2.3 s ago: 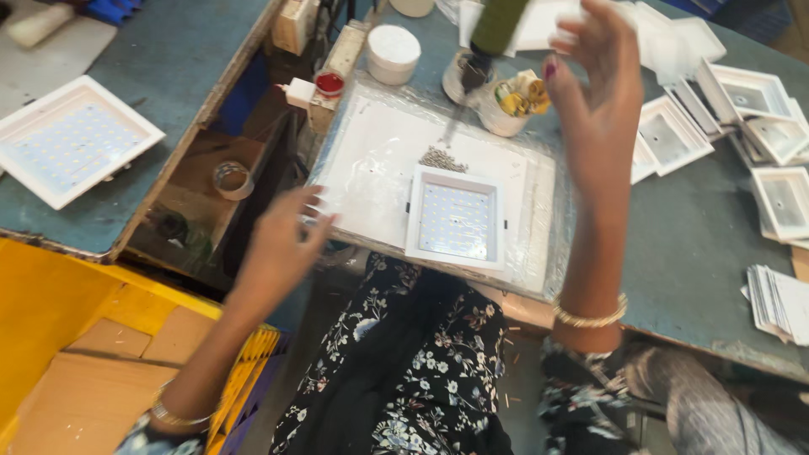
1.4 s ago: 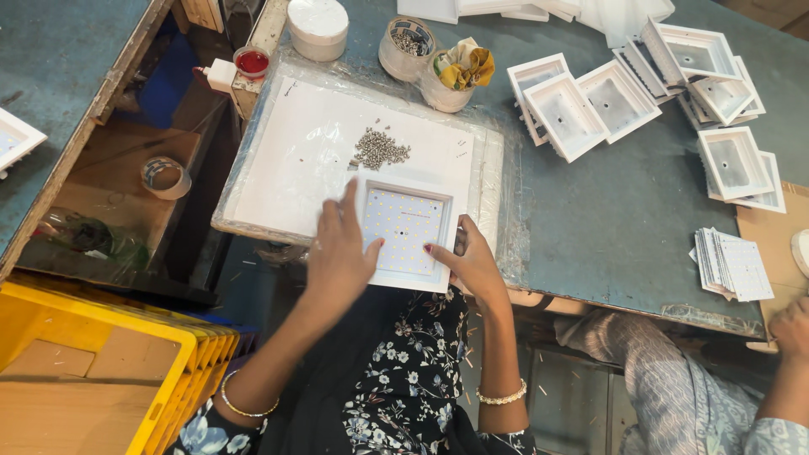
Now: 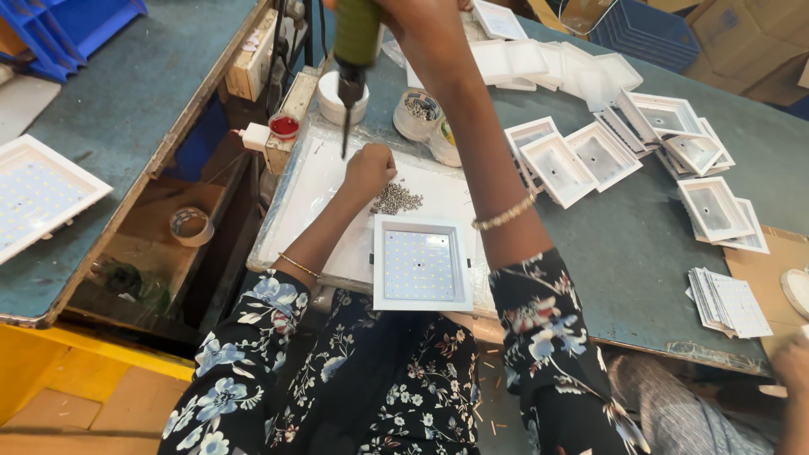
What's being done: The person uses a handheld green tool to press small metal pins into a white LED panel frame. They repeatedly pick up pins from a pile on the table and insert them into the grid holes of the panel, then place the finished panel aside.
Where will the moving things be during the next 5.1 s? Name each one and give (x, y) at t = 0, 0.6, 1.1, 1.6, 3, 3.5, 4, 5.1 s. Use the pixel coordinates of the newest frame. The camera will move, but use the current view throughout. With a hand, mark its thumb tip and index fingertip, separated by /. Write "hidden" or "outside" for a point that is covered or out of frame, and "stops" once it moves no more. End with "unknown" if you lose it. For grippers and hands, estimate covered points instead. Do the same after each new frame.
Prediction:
green electric screwdriver: hidden (630, 132) (597, 182) (590, 174) (523, 134) (514, 128) (546, 118) (596, 173)
small metal screw: hidden (448, 275) (453, 277) (444, 269) (444, 257) (442, 260) hidden hidden
left hand: (394, 169)/(390, 168) (441, 283)/(438, 260) (450, 284)/(444, 251) (444, 275)/(435, 244) (427, 294)/(423, 254) (427, 289)/(421, 253) (400, 183)/(399, 184) (437, 278)/(428, 255)

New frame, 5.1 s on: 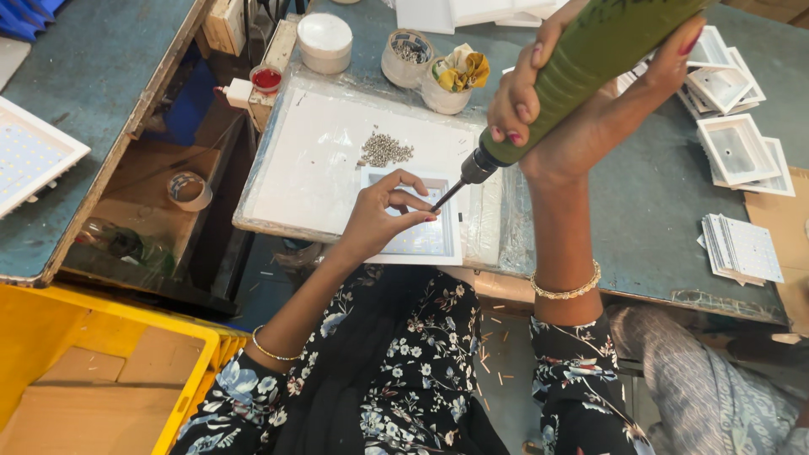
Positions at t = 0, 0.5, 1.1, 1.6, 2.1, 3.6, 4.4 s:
green electric screwdriver: (579, 73) (585, 86) (576, 139) (566, 137) (565, 130) (599, 108) (562, 124)
small metal screw: (434, 210) (435, 217) (442, 242) (439, 239) (435, 239) (427, 225) (436, 239)
left hand: (430, 219)/(421, 197) (431, 224)/(422, 201) (413, 252)/(425, 208) (413, 252)/(426, 208) (418, 250)/(428, 209) (423, 237)/(427, 230) (415, 260)/(427, 215)
right hand: (717, 60)/(548, 81) (723, 88)/(553, 101) (606, 173)/(510, 164) (596, 171)/(507, 165) (596, 168)/(506, 160) (729, 133)/(555, 126) (599, 154)/(512, 153)

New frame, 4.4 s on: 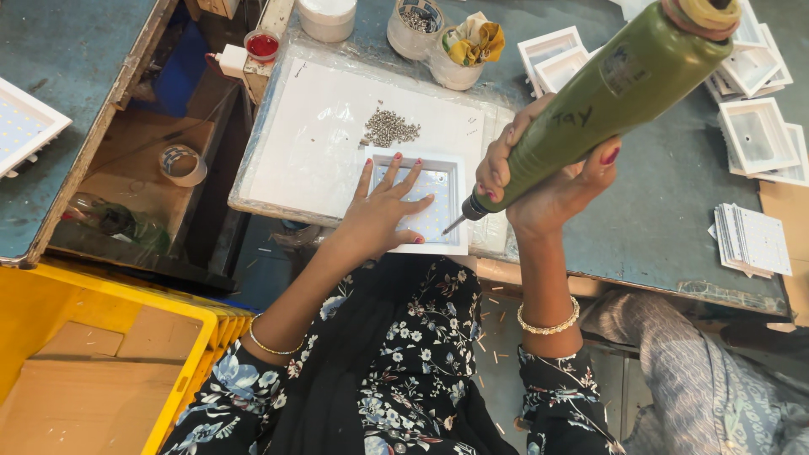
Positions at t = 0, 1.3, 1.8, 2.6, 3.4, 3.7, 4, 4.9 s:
green electric screwdriver: (589, 111) (645, 112) (644, 116) (608, 129) (574, 167) (549, 177) (557, 157) (650, 116)
left hand: (418, 248)/(432, 201) (447, 237)/(440, 234) (444, 240)/(442, 228) (419, 242)/(440, 207) (415, 238)/(443, 206) (417, 235)/(445, 206) (423, 202)/(433, 180) (384, 157)/(373, 159)
right hand: (631, 148)/(529, 141) (730, 152)/(571, 148) (705, 163)/(563, 150) (651, 167)/(539, 155) (604, 206)/(513, 173) (580, 213)/(496, 181) (586, 195)/(502, 165) (722, 156)/(570, 140)

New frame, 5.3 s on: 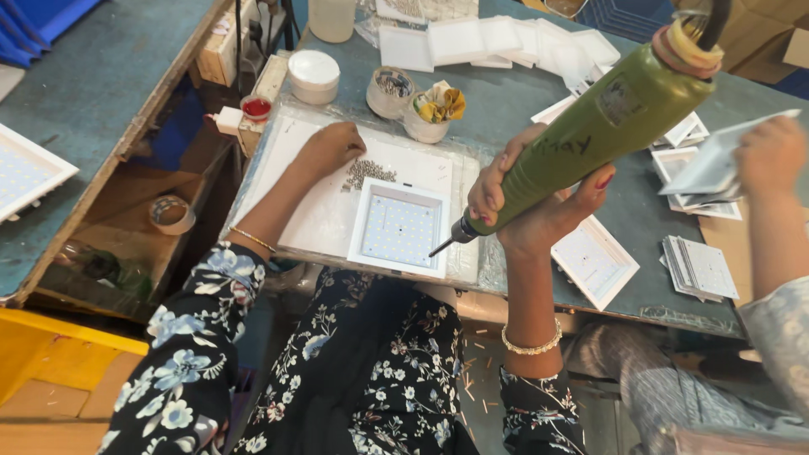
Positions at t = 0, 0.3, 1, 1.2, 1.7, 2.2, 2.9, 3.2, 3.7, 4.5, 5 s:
green electric screwdriver: (582, 139) (601, 141) (614, 137) (607, 137) (536, 150) (529, 151) (547, 187) (544, 176) (564, 160) (577, 146) (546, 124)
left hand: (361, 152)/(360, 149) (378, 170)/(375, 164) (425, 260)/(422, 239) (425, 263)/(425, 239) (407, 258)/(415, 215) (406, 260)/(416, 219) (405, 256)/(417, 217) (407, 257)/(418, 216) (346, 167)/(346, 160) (359, 181)/(357, 177) (388, 252)/(394, 233)
right hand: (624, 173)/(514, 172) (654, 178)/(534, 172) (709, 179)/(548, 176) (698, 182)/(543, 179) (570, 178)/(489, 173) (560, 178)/(485, 174) (567, 215)/(491, 199) (572, 205)/(492, 192) (602, 196)/(508, 183) (623, 177)/(514, 174) (634, 146)/(495, 150)

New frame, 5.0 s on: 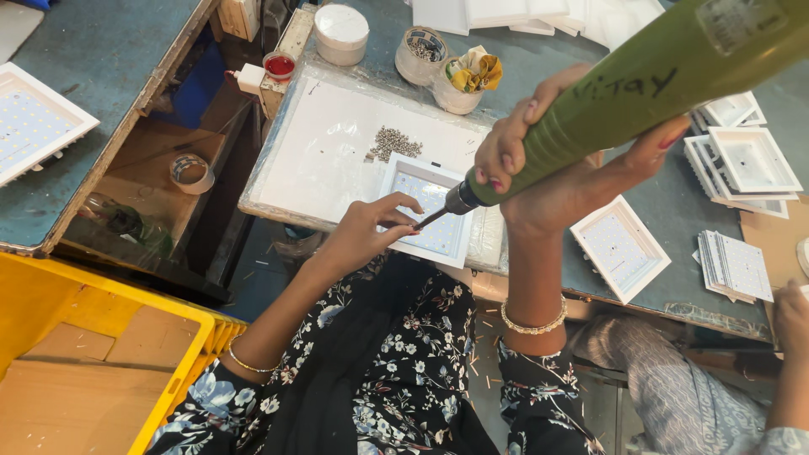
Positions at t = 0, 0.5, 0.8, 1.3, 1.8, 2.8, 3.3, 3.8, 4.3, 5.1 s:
green electric screwdriver: (607, 104) (597, 107) (596, 109) (525, 123) (501, 143) (513, 117) (580, 82) (564, 85) (558, 94) (557, 86)
small metal screw: (416, 227) (412, 227) (410, 229) (393, 229) (382, 226) hidden hidden hidden hidden hidden
left hand: (411, 231)/(418, 212) (415, 234)/(425, 209) (412, 234)/(420, 205) (376, 203)/(364, 179) (391, 194)/(372, 207) (393, 188)/(378, 200) (395, 172)/(382, 188) stops
right hand: (710, 135)/(544, 130) (689, 136)/(535, 126) (685, 142)/(533, 130) (564, 159)/(468, 144) (528, 178)/(448, 153) (540, 150)/(464, 122) (600, 114)/(531, 102) (592, 113)/(520, 107) (584, 118)/(515, 114) (584, 109)/(517, 107)

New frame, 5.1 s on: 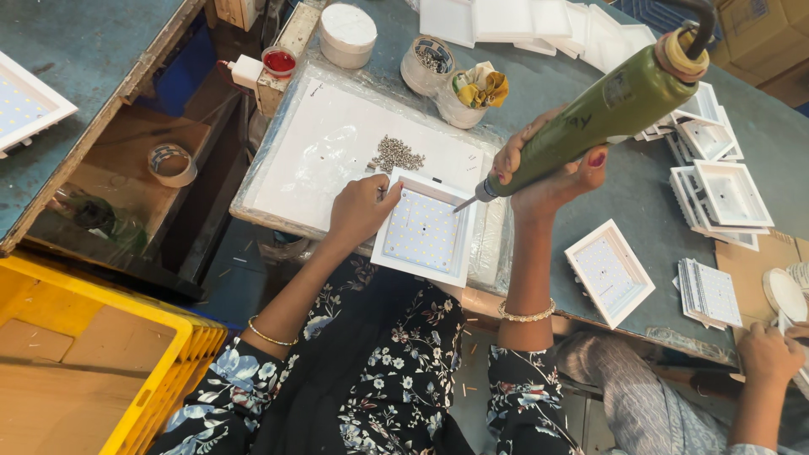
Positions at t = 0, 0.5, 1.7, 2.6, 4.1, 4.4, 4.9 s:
green electric screwdriver: (584, 126) (592, 134) (525, 91) (584, 131) (607, 241) (603, 203) (570, 206)
white square LED panel: (425, 226) (425, 226) (424, 230) (421, 229) (424, 223) (427, 230) (48, 127)
left hand: (400, 186)/(383, 202) (401, 186)/(384, 200) (398, 180)/(385, 201) (395, 183)/(383, 202) (399, 180)/(384, 200) (401, 201)/(385, 190) outside
right hand: (613, 156)/(537, 141) (628, 167)/(546, 147) (565, 117)/(480, 105) (621, 170)/(522, 149) (624, 292)/(549, 229) (629, 252)/(550, 204) (648, 246)/(537, 223)

